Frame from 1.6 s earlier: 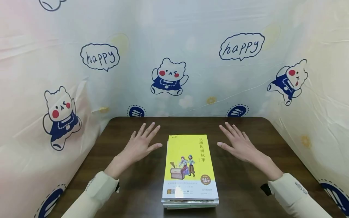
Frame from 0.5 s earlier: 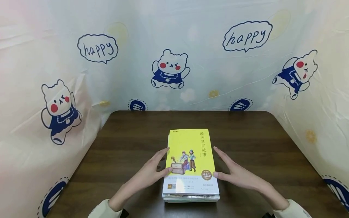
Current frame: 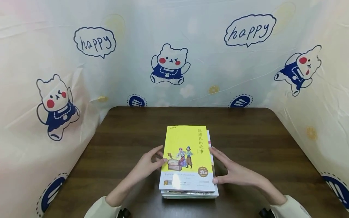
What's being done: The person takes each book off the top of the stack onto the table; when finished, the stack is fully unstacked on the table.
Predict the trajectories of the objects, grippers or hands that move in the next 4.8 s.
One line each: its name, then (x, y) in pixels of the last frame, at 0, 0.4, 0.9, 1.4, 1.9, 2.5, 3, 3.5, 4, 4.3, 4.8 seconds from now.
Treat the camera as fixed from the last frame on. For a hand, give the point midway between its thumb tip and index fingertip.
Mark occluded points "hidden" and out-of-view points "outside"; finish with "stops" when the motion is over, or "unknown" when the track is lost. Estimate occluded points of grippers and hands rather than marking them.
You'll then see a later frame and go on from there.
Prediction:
yellow book: (187, 156) (182, 156) (181, 153) (171, 148) (165, 143) (149, 122) (143, 118) (138, 116) (132, 116) (130, 119) (129, 120)
left hand: (160, 155) (159, 153) (159, 155) (149, 151) (143, 146) (128, 127) (121, 120) (118, 118) (113, 116) (112, 116) (111, 119)

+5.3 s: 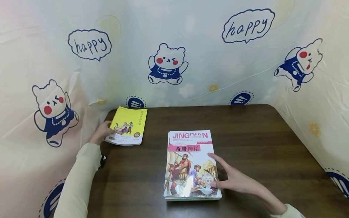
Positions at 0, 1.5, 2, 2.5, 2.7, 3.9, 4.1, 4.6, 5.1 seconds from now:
left hand: (107, 127) (104, 131) (105, 128) (106, 128) (105, 128) (145, 123) (150, 127) (157, 138) (162, 149)

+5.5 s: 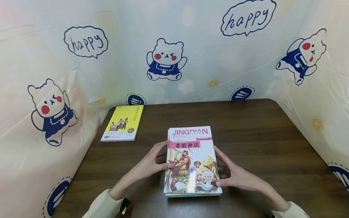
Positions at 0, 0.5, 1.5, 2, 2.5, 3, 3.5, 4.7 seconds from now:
pink and white illustrated book: (191, 159) (191, 159) (191, 158) (189, 158) (188, 158) (184, 158) (177, 155) (162, 136)
left hand: (166, 153) (168, 159) (168, 167) (166, 167) (164, 167) (161, 166) (153, 162) (139, 142)

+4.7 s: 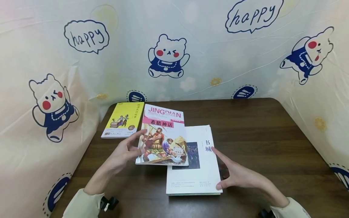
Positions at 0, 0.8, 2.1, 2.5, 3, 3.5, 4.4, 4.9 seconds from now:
pink and white illustrated book: (163, 134) (150, 119) (146, 106) (148, 107) (151, 110) (155, 114) (156, 119) (155, 119)
left hand: (140, 141) (131, 123) (128, 109) (132, 109) (136, 111) (139, 115) (140, 122) (139, 124)

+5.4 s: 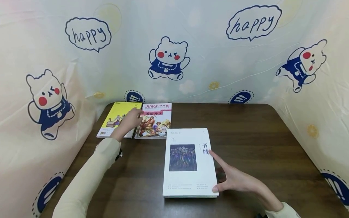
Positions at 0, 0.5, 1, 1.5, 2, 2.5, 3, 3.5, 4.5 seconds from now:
white book with dark picture: (190, 160) (190, 160) (190, 160) (190, 160) (190, 160) (189, 160) (188, 160) (182, 158) (165, 120)
left hand: (138, 116) (144, 121) (159, 149) (165, 163) (167, 167) (167, 168) (165, 166) (159, 161) (143, 125)

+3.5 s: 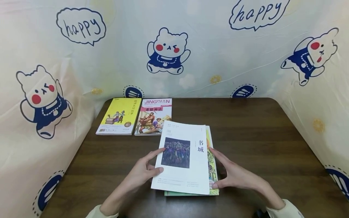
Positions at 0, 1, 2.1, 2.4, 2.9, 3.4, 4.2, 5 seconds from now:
white book with dark picture: (183, 156) (164, 117) (187, 101) (190, 103) (191, 105) (188, 107) (190, 113) (189, 114)
left hand: (159, 160) (141, 122) (167, 104) (170, 104) (173, 106) (170, 109) (173, 115) (171, 116)

